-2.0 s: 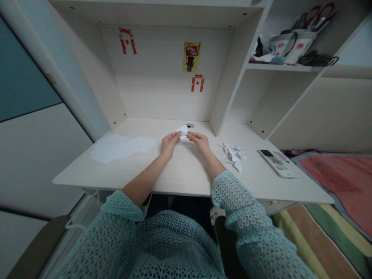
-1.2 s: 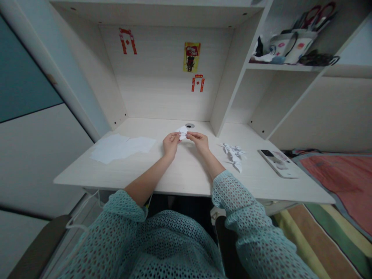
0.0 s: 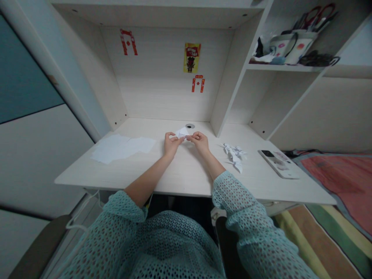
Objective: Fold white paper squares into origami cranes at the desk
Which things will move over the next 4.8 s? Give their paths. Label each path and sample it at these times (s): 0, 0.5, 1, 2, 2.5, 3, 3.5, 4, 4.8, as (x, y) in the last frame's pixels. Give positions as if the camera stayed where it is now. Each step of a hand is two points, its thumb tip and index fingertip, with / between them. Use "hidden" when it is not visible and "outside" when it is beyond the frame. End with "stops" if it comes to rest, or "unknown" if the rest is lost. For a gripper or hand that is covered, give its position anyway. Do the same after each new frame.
left hand: (185, 138)/(175, 135) (184, 138)/(175, 135) (184, 138)/(176, 135) (181, 137)/(173, 136) (181, 137)/(175, 135) (182, 138)/(176, 132) (183, 140)/(183, 134) (183, 136)/(182, 135) (182, 135)/(178, 136)
right hand: (188, 137)/(193, 138) (188, 137)/(194, 139) (189, 136)/(195, 137) (186, 138)/(187, 135) (187, 137)/(187, 140) (188, 137)/(187, 137) stops

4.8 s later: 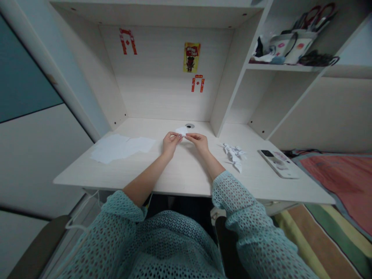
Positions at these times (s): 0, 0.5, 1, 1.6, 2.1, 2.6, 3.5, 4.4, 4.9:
partly folded white origami paper: (182, 132) (181, 132) (181, 132) (182, 133) (184, 134) (183, 135) (184, 135) (183, 137) (182, 141)

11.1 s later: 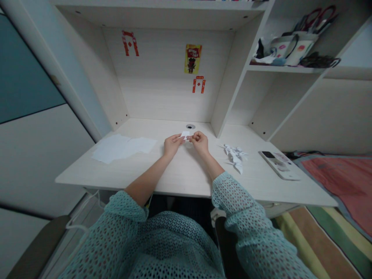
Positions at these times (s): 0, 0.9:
left hand: (186, 138)/(183, 135) (187, 141)/(186, 144)
right hand: (188, 137)/(194, 138) (187, 139)/(187, 142)

